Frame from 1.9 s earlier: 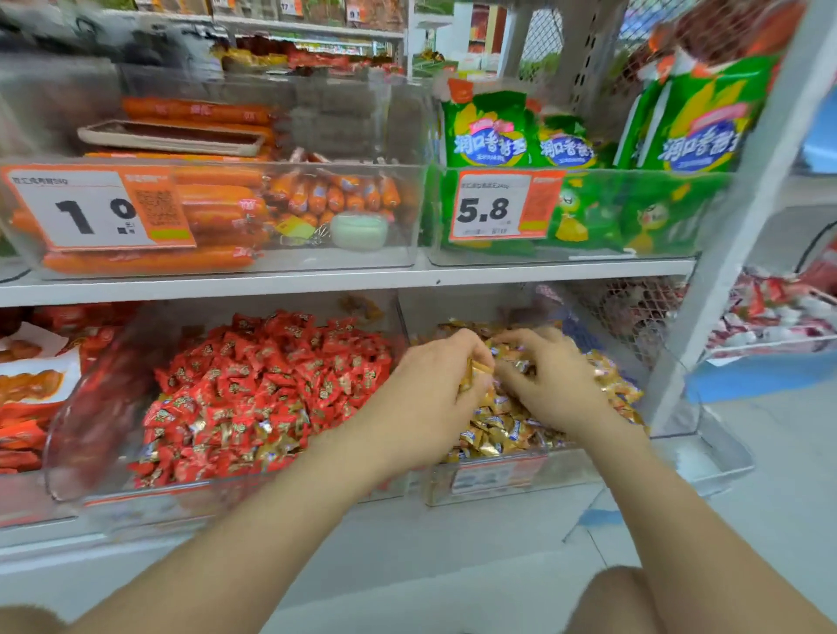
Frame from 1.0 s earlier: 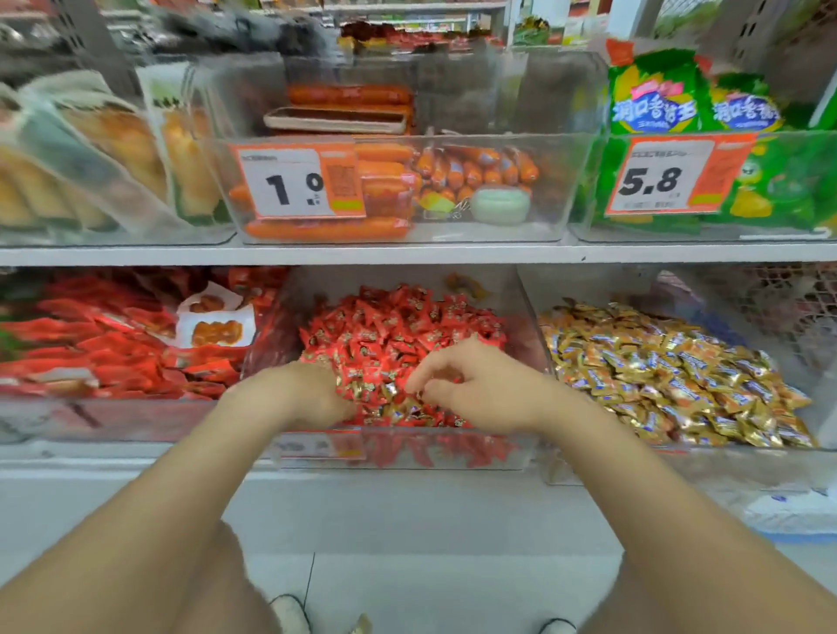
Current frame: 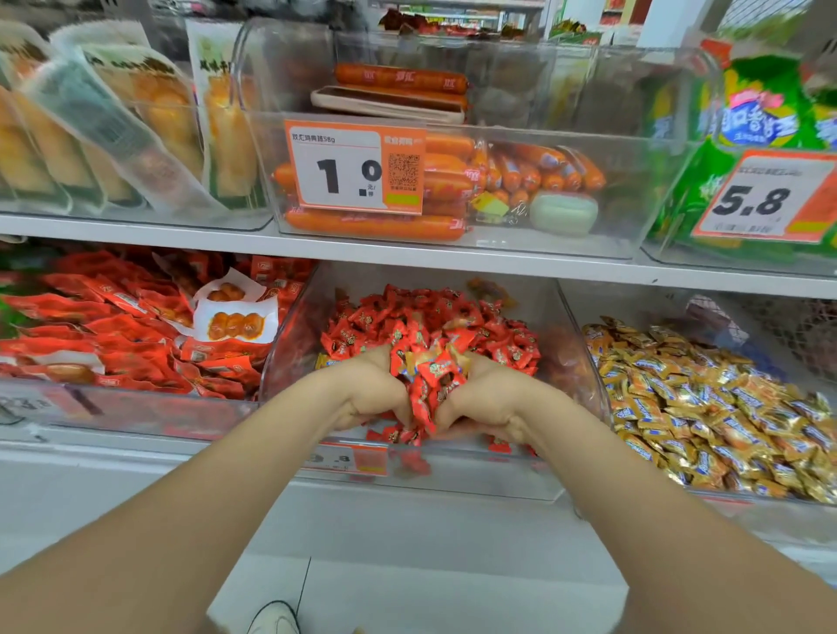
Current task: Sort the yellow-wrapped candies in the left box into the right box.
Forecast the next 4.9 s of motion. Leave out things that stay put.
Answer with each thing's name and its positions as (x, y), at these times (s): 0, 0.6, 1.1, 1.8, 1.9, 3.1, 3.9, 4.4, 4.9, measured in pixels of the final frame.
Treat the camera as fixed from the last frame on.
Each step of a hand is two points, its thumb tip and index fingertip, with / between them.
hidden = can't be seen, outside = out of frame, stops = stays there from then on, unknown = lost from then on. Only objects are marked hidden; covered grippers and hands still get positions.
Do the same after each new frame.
handful of yellow-wrapped candies: hidden (387, 383) (429, 414) (435, 377) (437, 394) (422, 372) (398, 378) (404, 383) (411, 390)
handful of yellow-wrapped candies: hidden hidden hidden hidden hidden hidden (457, 364) (457, 400) (460, 378)
left hand: (404, 435)/(428, 389) (382, 403)/(390, 377) (437, 438)/(435, 422) (430, 384)/(437, 388) (414, 387)/(447, 399) (427, 376)/(413, 395) (402, 394)/(399, 369) (406, 336)/(395, 360) (429, 403)/(406, 383)
right hand: (439, 438)/(427, 386) (482, 405)/(486, 383) (464, 423)/(468, 402) (509, 386)/(476, 406) (491, 400)/(476, 418) (503, 385)/(495, 400) (472, 378)/(453, 386) (440, 417)/(454, 425) (479, 334)/(463, 331)

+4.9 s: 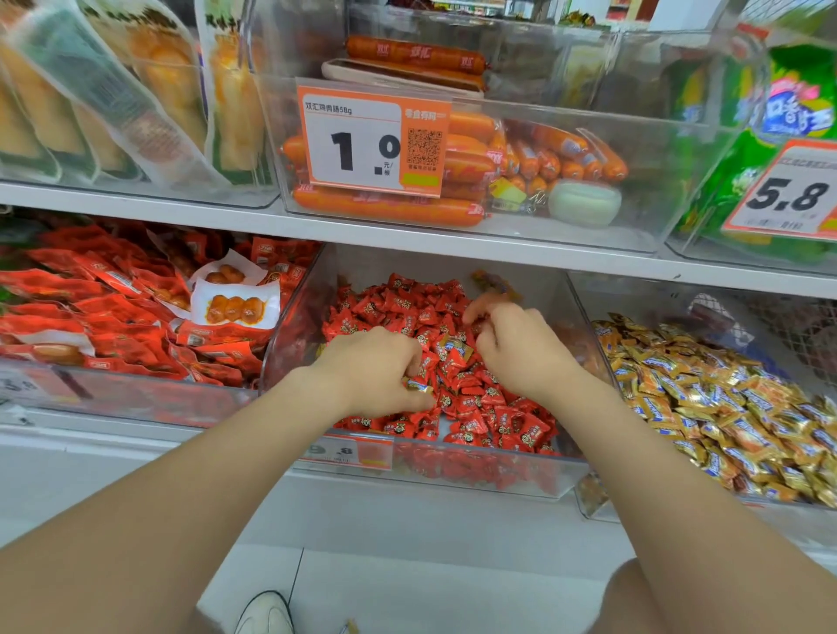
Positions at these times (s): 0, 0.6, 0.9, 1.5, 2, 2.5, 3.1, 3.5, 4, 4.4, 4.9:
handful of yellow-wrapped candies: (416, 382) hidden hidden hidden hidden hidden hidden (413, 398) (407, 391) (407, 354) (425, 362)
handful of yellow-wrapped candies: (466, 371) (471, 344) (473, 330) (434, 396) (438, 422) (418, 417) (464, 388) (494, 369) (457, 379) (477, 376) (516, 351)
left hand: (434, 396)/(411, 375) (418, 357)/(397, 363) (407, 369)/(363, 384) (365, 424)/(363, 428) (370, 386)/(360, 383) (367, 388)/(374, 404) (416, 421)/(383, 423) (415, 412)/(431, 410) (415, 412)/(410, 408) (425, 361)/(389, 374) (454, 367)/(419, 372)
right hand: (487, 326)/(470, 323) (445, 339)/(471, 353) (458, 336)/(458, 327) (419, 434)/(437, 414) (417, 461)/(398, 462) (396, 452)/(395, 451) (487, 344)/(526, 379) (480, 376)/(476, 394) (450, 391)/(455, 368) (461, 395)/(487, 401) (496, 361)/(512, 375)

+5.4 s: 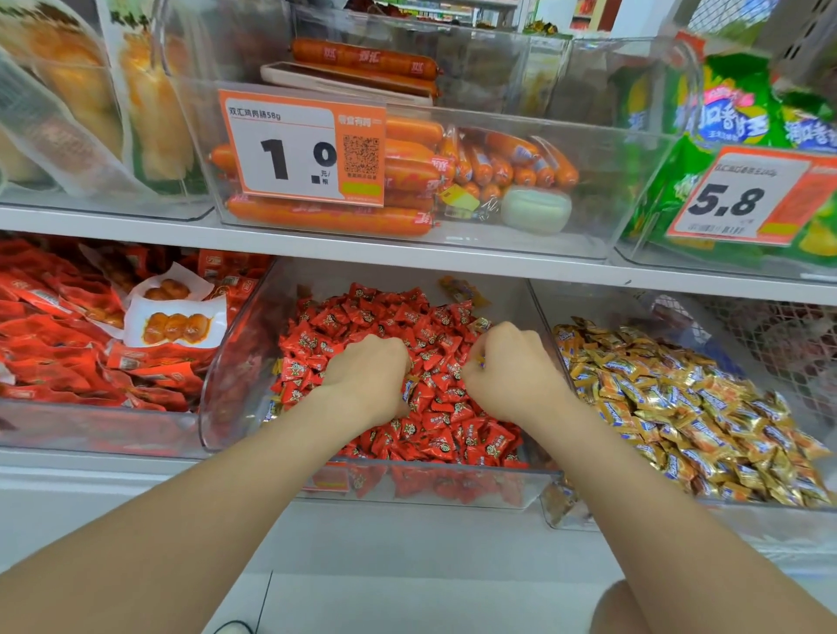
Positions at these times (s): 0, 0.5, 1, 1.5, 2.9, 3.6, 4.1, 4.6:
pile of red-wrapped candies: (399, 373) (399, 373) (399, 373) (399, 373) (400, 376) (372, 375) stops
handful of yellow-wrapped candies: (407, 388) (398, 350) (618, 381) hidden hidden hidden hidden hidden
handful of yellow-wrapped candies: (481, 353) (486, 344) (645, 387) hidden hidden hidden hidden hidden
left hand: (405, 406)/(395, 376) (420, 360)/(401, 360) (665, 382)/(622, 379) (651, 393)/(634, 358) (350, 397)/(341, 333) (389, 434)/(403, 365) (363, 422)/(386, 383) (379, 371)/(384, 339)
right hand: (478, 356)/(478, 367) (456, 340)/(457, 362) (626, 384)/(625, 366) (685, 387)/(672, 359) (455, 338)/(444, 337) (444, 343)/(405, 336) (417, 377)/(384, 369) (403, 370)/(430, 382)

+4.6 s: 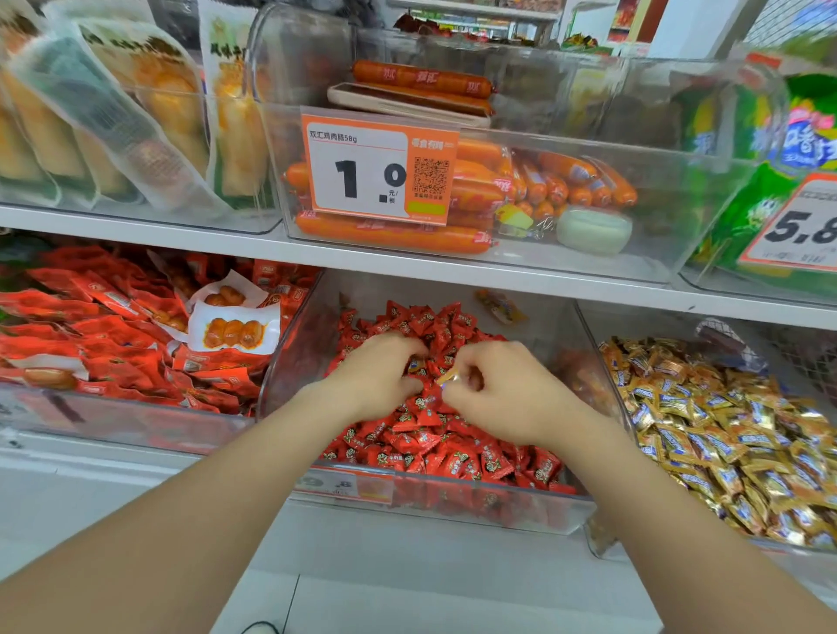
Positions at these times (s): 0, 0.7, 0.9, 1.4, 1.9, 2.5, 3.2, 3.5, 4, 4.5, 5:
handful of yellow-wrapped candies: (451, 376) hidden hidden hidden hidden hidden (392, 396) (417, 350) hidden hidden hidden
left hand: (420, 383)/(425, 352) (407, 369)/(401, 366) (346, 372)/(374, 374) (342, 406)/(346, 400) (338, 395)/(345, 381) (381, 371)/(358, 392) (382, 405)/(373, 394) (371, 370)/(369, 375) (391, 413)/(389, 399) (392, 377)/(373, 377) (383, 344)/(359, 378)
right hand: (448, 385)/(475, 399) (410, 439)/(415, 429) (454, 428)/(474, 428) (376, 378)/(372, 368) (365, 416)/(363, 377) (450, 396)/(448, 398) (380, 409)/(394, 390) (411, 361)/(433, 379) (469, 349)/(456, 359) (422, 365)/(432, 360) (472, 348)/(452, 338)

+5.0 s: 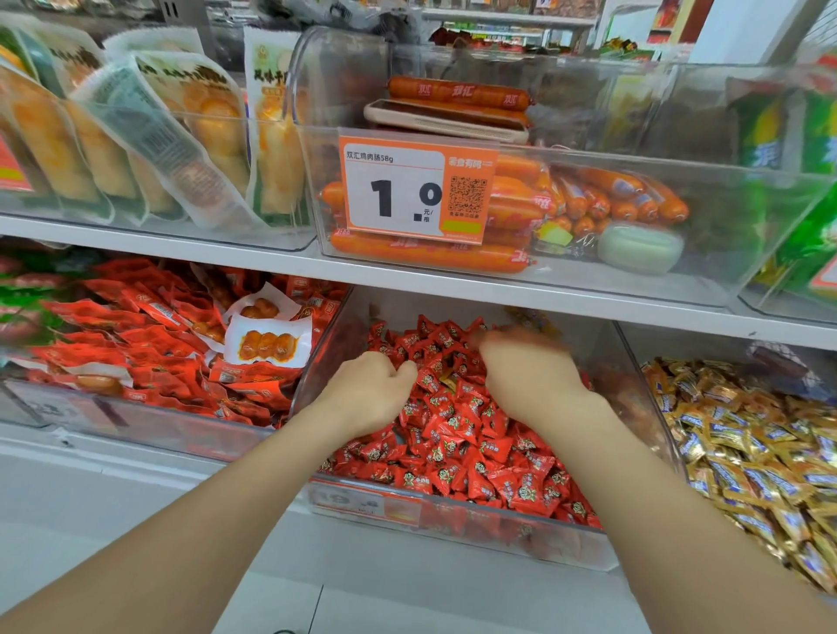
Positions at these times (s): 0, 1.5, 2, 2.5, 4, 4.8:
handful of yellow-wrapped candies: hidden (517, 379) (530, 366) (522, 396) (741, 389) (832, 465)
handful of yellow-wrapped candies: hidden hidden (441, 392) (425, 369) (514, 407) (793, 454)
left hand: (412, 360)/(387, 394) (464, 379)/(454, 382) (446, 409)/(444, 392) (456, 387)/(454, 388) (545, 413)/(520, 413) (797, 450)/(780, 415)
right hand: (504, 365)/(483, 355) (500, 384)/(526, 398) (511, 371)/(507, 390) (507, 382)/(506, 388) (706, 355)/(681, 377) outside/(818, 440)

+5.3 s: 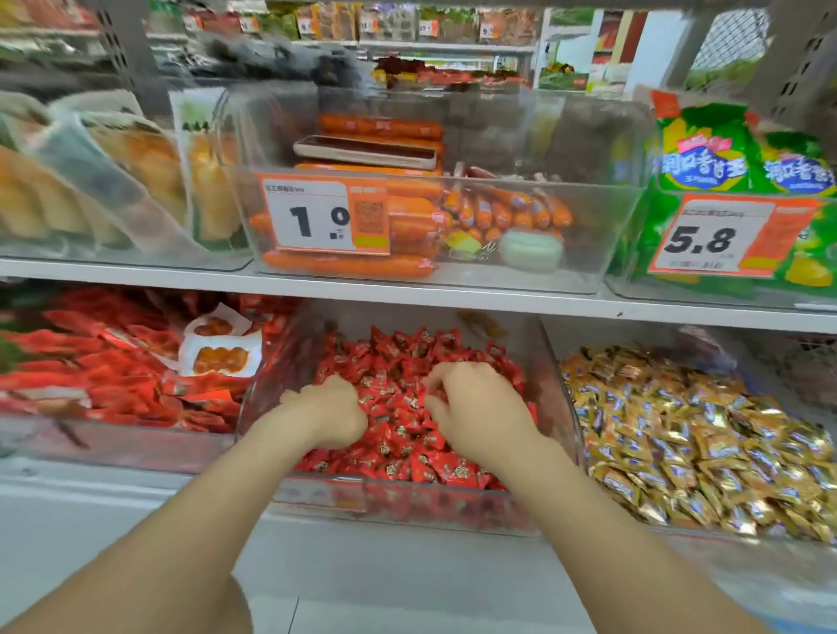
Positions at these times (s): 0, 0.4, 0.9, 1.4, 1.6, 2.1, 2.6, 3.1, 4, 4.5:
pile of red-wrapped candies: (408, 405) (404, 407) (390, 398) (393, 416) (385, 408) stops
few yellow-wrapped candies: hidden hidden hidden hidden hidden (410, 429) (427, 390) (430, 392) (436, 395) (432, 380)
yellow-wrapped candy: hidden hidden hidden hidden (356, 410) (363, 406) (368, 402) (374, 399) hidden hidden
left hand: (343, 416)/(324, 396) (369, 454)/(357, 421) (369, 432)/(393, 381) (357, 471)/(380, 396) (365, 442)/(377, 408) (332, 397)/(354, 399) (371, 427)/(402, 391) (373, 387)/(370, 399) (386, 410)/(381, 408) (363, 382)/(361, 374)
right hand: (426, 398)/(430, 391) (409, 451)/(447, 405) (394, 436)/(384, 392) (457, 465)/(427, 403) (456, 428)/(427, 403) (429, 425)/(417, 426) (419, 367)/(417, 367) (450, 437)/(444, 445) (438, 376)/(445, 394) (415, 381)/(398, 385)

